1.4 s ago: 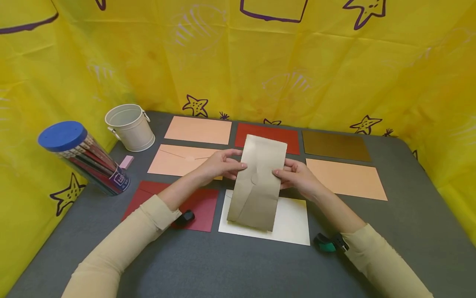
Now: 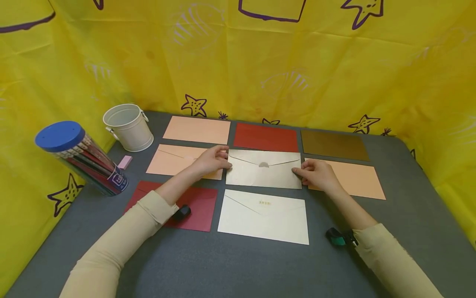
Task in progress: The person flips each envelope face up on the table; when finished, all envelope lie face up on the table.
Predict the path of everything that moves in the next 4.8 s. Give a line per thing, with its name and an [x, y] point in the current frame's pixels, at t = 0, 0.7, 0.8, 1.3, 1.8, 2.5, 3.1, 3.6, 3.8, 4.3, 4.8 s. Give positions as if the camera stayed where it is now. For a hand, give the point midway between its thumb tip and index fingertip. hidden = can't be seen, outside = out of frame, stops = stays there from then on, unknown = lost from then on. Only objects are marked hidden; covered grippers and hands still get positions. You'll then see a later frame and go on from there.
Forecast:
left hand: [227, 156] [230, 160] [229, 160] [231, 159] [261, 166] [312, 182] [315, 186] [314, 184] [314, 180] [312, 177] [310, 176]
right hand: [295, 172] [294, 174] [294, 174] [297, 173] [324, 172] [365, 185] [370, 187] [372, 184] stops

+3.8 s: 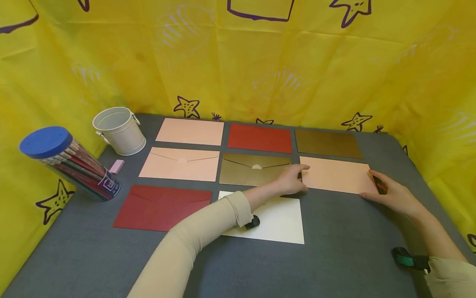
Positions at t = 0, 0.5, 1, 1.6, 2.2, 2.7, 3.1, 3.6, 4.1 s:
peach envelope: [337, 175] [337, 175] [338, 174] [339, 174] [340, 169] [339, 169] [337, 168] [336, 158] [330, 176]
left hand: [307, 179] [306, 176] [304, 175] [303, 175] [308, 165] [310, 164] [312, 163] [308, 153] [305, 152]
right hand: [367, 182] [367, 181] [367, 182] [368, 184] [372, 177] [365, 174] [356, 172] [354, 165] [336, 171]

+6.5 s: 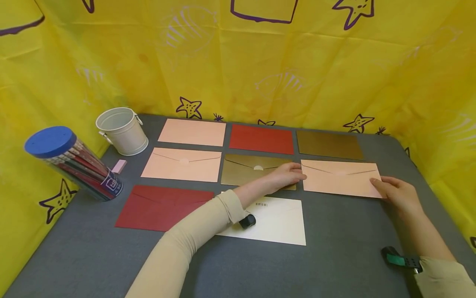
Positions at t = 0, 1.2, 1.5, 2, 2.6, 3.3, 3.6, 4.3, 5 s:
left hand: [303, 172] [295, 171] [277, 163] [238, 150] [186, 138] [154, 136] [152, 135] [152, 135] [156, 129]
right hand: [378, 180] [373, 176] [352, 166] [310, 152] [251, 144] [215, 142] [210, 142] stops

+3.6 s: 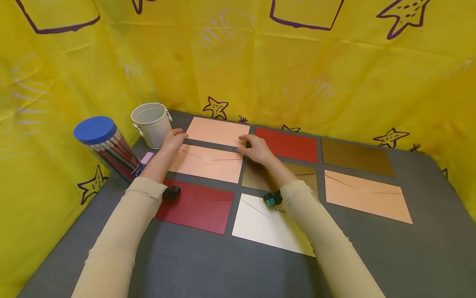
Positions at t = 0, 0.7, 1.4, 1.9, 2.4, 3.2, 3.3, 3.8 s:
left hand: [180, 131] [180, 131] [184, 127] [183, 125] [181, 124] [189, 122] [191, 122] [198, 122]
right hand: [235, 143] [234, 144] [234, 142] [231, 138] [235, 129] [241, 124] [242, 123] [245, 135]

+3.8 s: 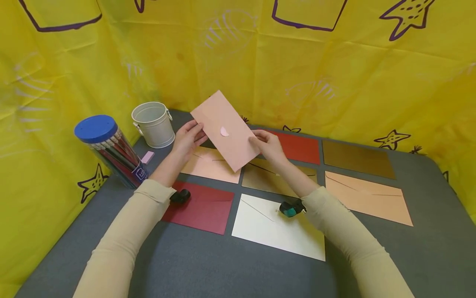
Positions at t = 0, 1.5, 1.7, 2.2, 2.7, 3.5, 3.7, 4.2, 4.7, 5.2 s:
pale pink envelope: [226, 131] [235, 153] [236, 145] [239, 130] [224, 131] [218, 133] stops
left hand: [199, 122] [215, 144] [209, 142] [201, 138] [186, 131] [184, 133] [185, 133] [187, 133] [205, 133] [243, 143]
right hand: [246, 135] [259, 131] [263, 128] [267, 125] [252, 137] [243, 140] [242, 139] [242, 141] [261, 136] [281, 143]

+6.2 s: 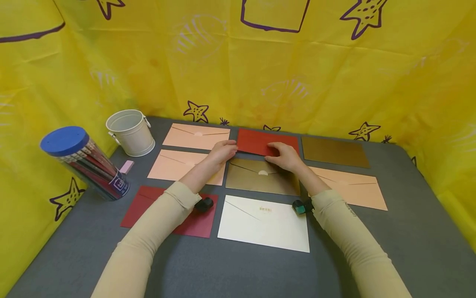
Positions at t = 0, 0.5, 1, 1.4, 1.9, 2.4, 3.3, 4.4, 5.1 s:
red envelope: [268, 143] [267, 140] [266, 139] [263, 139] [257, 138] [258, 132] [277, 132] [271, 140] [267, 144]
left hand: [234, 144] [233, 140] [232, 138] [233, 139] [232, 134] [233, 128] [249, 147] [234, 145] [232, 145]
right hand: [265, 151] [264, 148] [264, 146] [267, 144] [268, 141] [272, 133] [285, 134] [295, 149] [294, 151]

